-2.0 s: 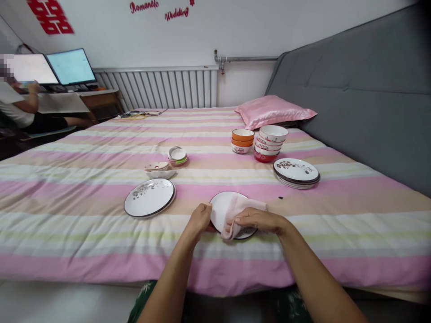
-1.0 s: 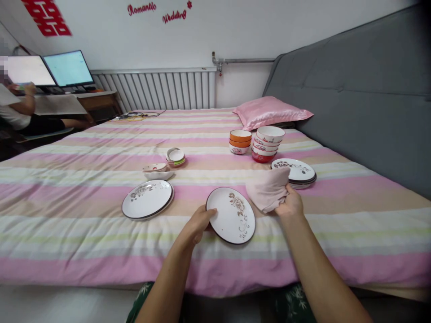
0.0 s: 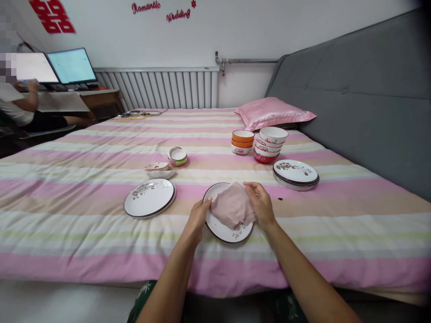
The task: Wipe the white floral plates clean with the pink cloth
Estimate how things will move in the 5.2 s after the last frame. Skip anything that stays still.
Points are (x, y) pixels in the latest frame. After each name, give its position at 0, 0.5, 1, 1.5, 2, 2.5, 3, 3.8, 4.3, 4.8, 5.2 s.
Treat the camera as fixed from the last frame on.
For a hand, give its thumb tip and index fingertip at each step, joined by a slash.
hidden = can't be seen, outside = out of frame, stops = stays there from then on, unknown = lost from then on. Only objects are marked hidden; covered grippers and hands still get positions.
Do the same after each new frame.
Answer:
white floral plate: (228, 213) (227, 213) (216, 198) (207, 193) (203, 194) (197, 191) (214, 197) (226, 197) (221, 198) (216, 200) (216, 198)
pink cloth: (233, 205) (230, 207) (229, 204) (222, 205) (215, 207) (226, 209) (240, 198) (237, 192) (225, 200) (218, 218) (217, 220)
left hand: (213, 198)/(217, 202) (213, 195)/(218, 199) (199, 189)/(204, 189) (189, 189)/(190, 186) (185, 190)/(186, 185) (178, 190)/(181, 186) (201, 194)/(204, 204) (228, 206)/(223, 209) (217, 201)/(216, 207) (202, 192)/(205, 206) (202, 191)/(205, 203)
right hand: (247, 187)/(245, 184) (236, 193)/(237, 193) (236, 194)/(234, 197) (224, 209)/(238, 181) (225, 218)/(209, 210) (234, 210)/(226, 210) (245, 194)/(245, 189) (232, 203)/(226, 193) (223, 217)/(214, 208) (224, 229)/(217, 234) (228, 225)/(223, 232)

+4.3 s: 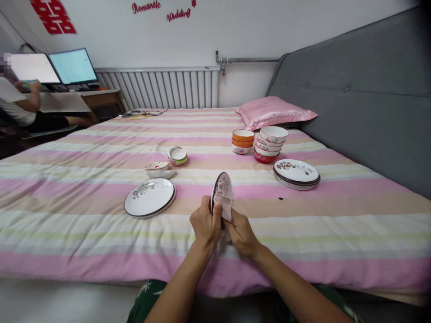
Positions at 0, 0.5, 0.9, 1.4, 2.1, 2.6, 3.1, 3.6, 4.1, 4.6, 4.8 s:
white floral plate: (220, 197) (216, 199) (215, 198) (207, 195) (212, 186) (228, 188) (230, 189) (229, 189) (221, 197) stops
pink cloth: (224, 200) (217, 217) (217, 220) (227, 217) (231, 230) (238, 234) (239, 234) (239, 234) (248, 232) (256, 208) (253, 199)
left hand: (216, 201)/(215, 207) (201, 192)/(205, 206) (201, 191)/(204, 202) (188, 187)/(194, 190) (188, 195)/(198, 188) (215, 201)/(214, 192) (216, 202)/(218, 196) (217, 202)/(216, 195) (197, 186)/(207, 184) (218, 208)/(219, 201) (217, 206)/(217, 200)
right hand: (223, 217)/(213, 208) (223, 229)/(216, 234) (228, 225)/(223, 232) (232, 215)/(229, 222) (233, 206)/(226, 202) (230, 210)/(231, 203) (231, 210)/(232, 203) (230, 209)/(232, 202) (241, 203)/(235, 199) (254, 189)/(251, 187) (250, 192)/(247, 185)

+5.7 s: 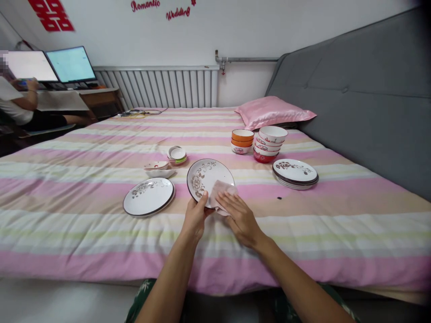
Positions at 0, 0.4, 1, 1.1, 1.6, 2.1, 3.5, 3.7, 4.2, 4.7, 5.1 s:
white floral plate: (211, 184) (221, 189) (227, 191) (227, 191) (218, 185) (219, 186) (223, 186) (225, 188) (226, 191) (218, 203) (216, 209)
pink cloth: (222, 195) (228, 199) (230, 195) (231, 195) (245, 211) (264, 195) (237, 187) (238, 190) (240, 190) (232, 197) (230, 204)
left hand: (210, 191)/(210, 188) (218, 194)/(221, 196) (225, 198)/(226, 193) (226, 199)/(227, 193) (212, 191)/(215, 190) (210, 190)/(215, 189) (220, 196)/(222, 192) (223, 198)/(224, 193) (222, 203)/(222, 196) (203, 204)/(206, 204) (202, 197)/(207, 201)
right hand: (228, 215)/(216, 198) (224, 218)/(215, 198) (230, 207)/(222, 190) (232, 204)/(225, 186) (248, 190)/(248, 180) (279, 181)/(262, 178) (240, 192)/(233, 196) (236, 193)/(230, 191) (238, 193)/(234, 191) (231, 202)/(228, 202) (230, 208)/(224, 206)

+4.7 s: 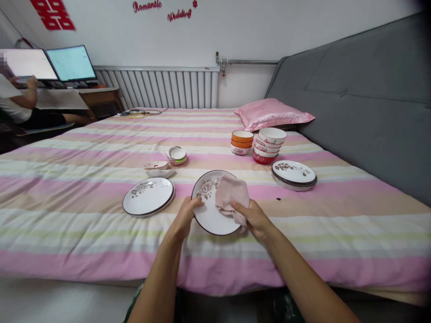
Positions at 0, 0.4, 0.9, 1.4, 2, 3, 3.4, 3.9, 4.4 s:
white floral plate: (218, 203) (216, 209) (225, 192) (225, 191) (220, 202) (228, 199) (231, 192) (232, 189) (228, 205)
pink cloth: (232, 197) (229, 204) (239, 193) (238, 193) (234, 199) (240, 199) (243, 194) (244, 192) (242, 201)
left hand: (203, 204)/(206, 204) (202, 197)/(207, 201) (227, 201)/(226, 197) (226, 205)/(223, 202) (214, 216)/(214, 211) (216, 196)/(217, 212) (232, 207)/(232, 212) (227, 206)/(224, 210) (217, 218)/(213, 225)
right hand: (231, 203)/(227, 202) (230, 208)/(224, 206) (235, 196)/(234, 192) (236, 196)/(233, 192) (233, 202)/(229, 200) (239, 196)/(235, 194) (242, 195)/(241, 193) (244, 194)/(241, 191) (241, 197)/(239, 193)

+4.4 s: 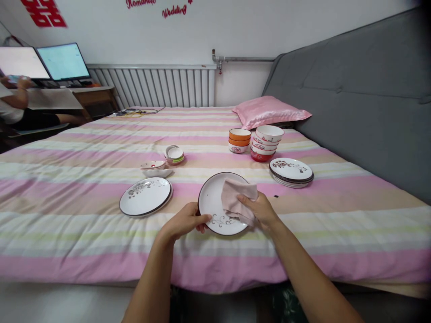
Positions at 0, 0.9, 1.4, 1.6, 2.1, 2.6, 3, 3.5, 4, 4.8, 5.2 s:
white floral plate: (226, 204) (231, 193) (229, 194) (228, 198) (226, 231) (228, 238) (230, 237) (226, 227) (227, 214) stops
pink cloth: (239, 199) (245, 194) (243, 194) (242, 195) (232, 216) (231, 220) (237, 203) (257, 198) (265, 195) stops
left hand: (214, 217)/(210, 224) (231, 205)/(229, 213) (232, 208)/(228, 202) (227, 213)/(223, 204) (212, 239)/(214, 237) (214, 242)/(218, 240) (217, 233)/(220, 233) (214, 220)/(215, 220) (217, 216)/(219, 215) stops
right hand: (238, 196)/(236, 192) (244, 189)/(241, 191) (243, 189)/(242, 188) (243, 189)/(242, 188) (231, 211)/(230, 204) (229, 209)/(229, 207) (241, 190)/(240, 198) (261, 187)/(271, 182) (240, 197)/(236, 195) stops

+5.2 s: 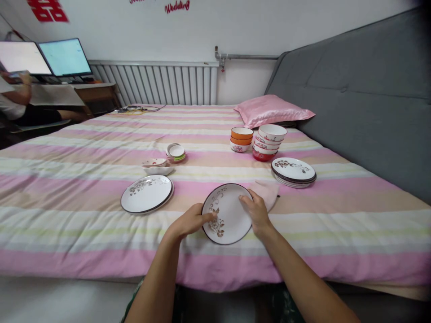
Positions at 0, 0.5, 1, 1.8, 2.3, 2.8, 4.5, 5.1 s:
pink cloth: (267, 194) (267, 194) (267, 194) (260, 200) (258, 199) (262, 190) (259, 192) (257, 184)
right hand: (240, 195)/(239, 193) (240, 195)/(238, 194) (239, 194)/(236, 193) (262, 189)/(264, 186) (261, 196)/(260, 193) (276, 177)/(275, 179) (260, 195)/(261, 202) (270, 176)/(265, 180)

